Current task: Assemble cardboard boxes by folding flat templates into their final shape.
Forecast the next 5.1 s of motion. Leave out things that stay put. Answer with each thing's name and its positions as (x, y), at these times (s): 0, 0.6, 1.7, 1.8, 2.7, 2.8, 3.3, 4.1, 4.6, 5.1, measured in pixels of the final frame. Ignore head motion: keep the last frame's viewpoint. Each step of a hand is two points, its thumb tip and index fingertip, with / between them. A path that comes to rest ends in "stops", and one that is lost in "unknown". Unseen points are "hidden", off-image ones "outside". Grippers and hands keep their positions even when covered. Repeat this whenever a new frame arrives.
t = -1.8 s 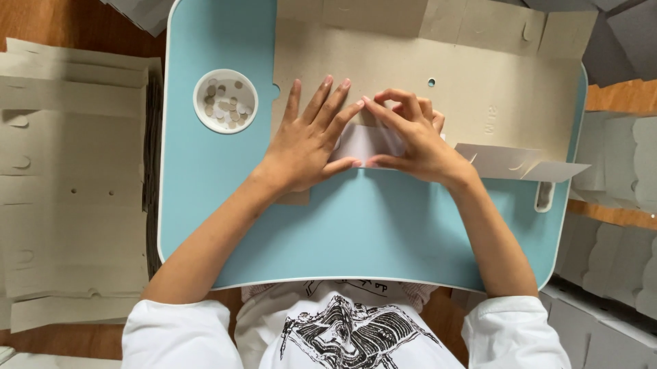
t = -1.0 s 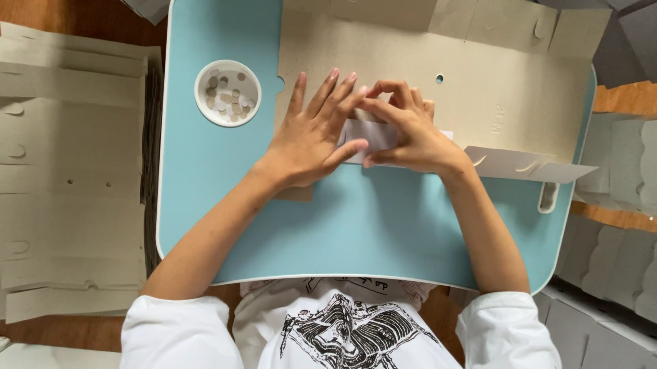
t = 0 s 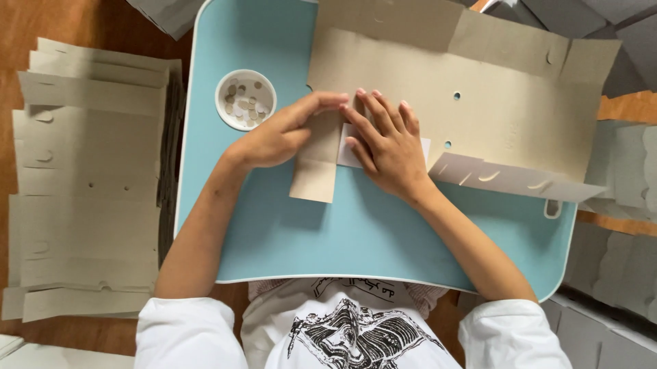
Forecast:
tan and white cardboard box template: (453, 109) (459, 114) (450, 111) (449, 113) (456, 144) (445, 153) (423, 166) (379, 168) stops
left hand: (300, 133)/(347, 99) (316, 166)/(338, 137) (303, 153)/(316, 120) (303, 154)/(317, 119) (301, 118)/(383, 45) (291, 114)/(392, 40) (323, 22)/(329, 15) (372, 14)/outside (386, 35)/outside (414, 36)/outside
right hand: (346, 140)/(344, 106) (351, 140)/(346, 106) (333, 175)/(311, 160) (333, 175)/(311, 159) (333, 191)/(332, 146) (333, 195)/(332, 148) (324, 167)/(323, 127) (429, 50)/(468, 9) (490, 72)/(519, 34) (494, 65)/(482, 25)

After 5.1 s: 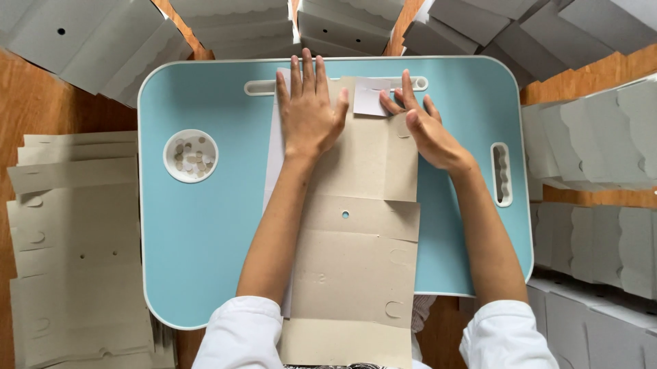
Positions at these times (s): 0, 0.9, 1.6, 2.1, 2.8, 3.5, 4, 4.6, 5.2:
tan and white cardboard box template: (342, 214) (344, 215) (346, 216) (348, 216) (345, 211) (362, 204) stops
left hand: (349, 94)/(319, 57) (372, 108)/(323, 59) (374, 110)/(325, 59) (372, 111)/(322, 61) (365, 101)/(313, 57) (363, 71)/(336, 52) (378, 92)/(371, 60) (378, 93)/(366, 59) (378, 91)/(365, 58)
right hand: (411, 116)/(404, 75) (423, 105)/(397, 93) (424, 99)/(401, 86) (423, 79)/(400, 70) (446, 73)/(421, 67) (396, 151)/(383, 121) (384, 142)/(384, 104) (392, 170)/(401, 123) (393, 222)/(392, 179)

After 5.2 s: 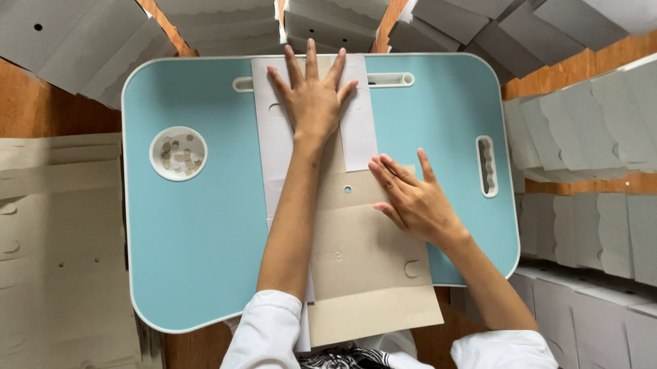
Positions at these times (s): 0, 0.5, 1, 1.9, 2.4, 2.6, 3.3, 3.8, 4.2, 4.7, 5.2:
tan and white cardboard box template: (342, 192) (343, 176) (338, 172) (330, 172) (331, 169) (330, 168) (330, 167) (330, 171) stops
left hand: (356, 81)/(342, 49) (339, 61)/(314, 33) (336, 59)/(308, 29) (344, 61)/(293, 32) (336, 57)/(290, 33) (330, 50)/(284, 32) (320, 46)/(286, 37) (345, 66)/(290, 42) (348, 71)/(289, 41) (346, 70)/(289, 38) (347, 75)/(293, 47)
right hand: (373, 206)/(372, 164) (425, 176)/(453, 131) (391, 181)/(398, 143) (343, 198)/(358, 140) (366, 166)/(394, 120) (373, 161)/(407, 111) (364, 169)/(389, 117) (358, 181)/(360, 135) (365, 185)/(372, 130) (388, 175)/(403, 112) (394, 145)/(393, 105)

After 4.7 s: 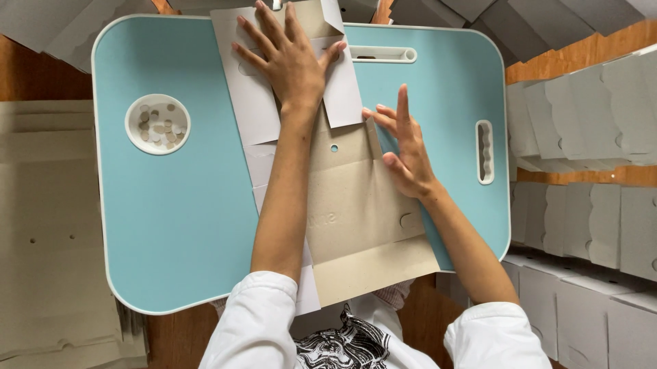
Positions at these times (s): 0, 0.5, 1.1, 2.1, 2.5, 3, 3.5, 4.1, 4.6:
left hand: (345, 43)/(284, 3) (346, 48)/(288, 13) (345, 50)/(291, 18) (320, 39)/(286, 21) (323, 41)/(286, 18) (334, 45)/(292, 20) (328, 48)/(291, 19) (337, 49)/(306, 14) (338, 46)/(303, 11)
right hand: (386, 157)/(405, 90) (394, 126)/(394, 83) (382, 114)/(373, 79) (357, 62)/(345, 31) (366, 149)/(347, 69) (362, 174)/(341, 67) (351, 149)/(330, 51) (348, 136)/(350, 59) (433, 228)/(431, 157)

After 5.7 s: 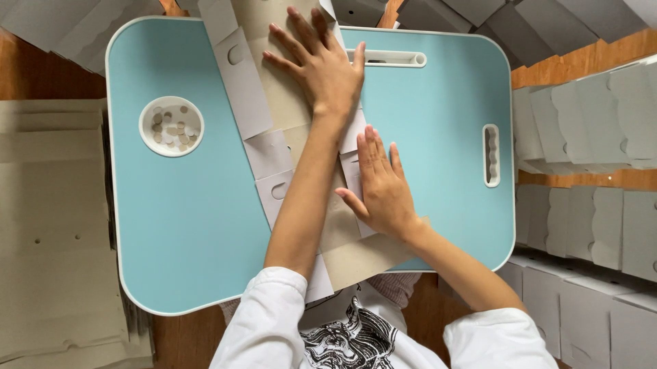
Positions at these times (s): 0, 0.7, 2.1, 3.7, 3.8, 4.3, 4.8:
tan and white cardboard box template: (306, 146) (312, 146) (312, 141) (279, 132) (279, 132) (259, 128) (271, 127)
right hand: (335, 190)/(360, 139) (345, 206)/(375, 157) (414, 258)/(454, 221) (398, 271)/(400, 271) (359, 304)/(358, 304) (333, 284)/(323, 224) (348, 241)/(354, 230)

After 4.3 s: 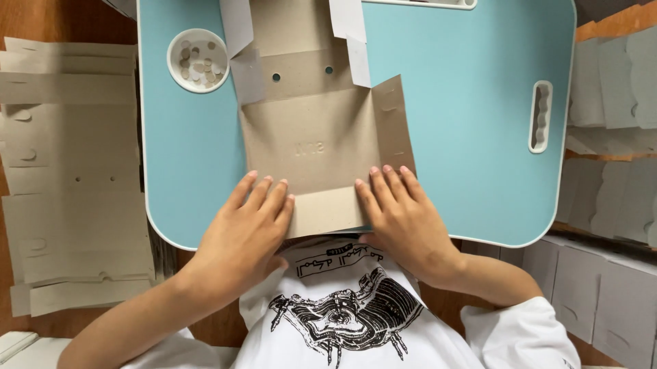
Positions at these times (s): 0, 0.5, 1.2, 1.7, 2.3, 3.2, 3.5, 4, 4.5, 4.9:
tan and white cardboard box template: (303, 76) (316, 73) (325, 60) (322, 77) (341, 128) (418, 153) (415, 146) (365, 142) (360, 141) (361, 104)
left hand: (287, 263)/(290, 194) (256, 231)/(254, 217) (313, 171)/(312, 123) (364, 208)/(355, 134) (307, 151)/(291, 113) (285, 126)/(307, 96) (378, 162)/(396, 138) (285, 137)/(317, 126) (285, 196)/(300, 169) (285, 131)/(277, 131)
right hand: (364, 244)/(359, 181) (385, 199)/(393, 189) (361, 155)/(360, 117) (344, 180)/(347, 116) (350, 228)/(346, 203) (431, 159)/(432, 131) (401, 169)/(402, 139) (442, 155)/(418, 138) (441, 177)/(420, 151) (439, 125)/(445, 131)

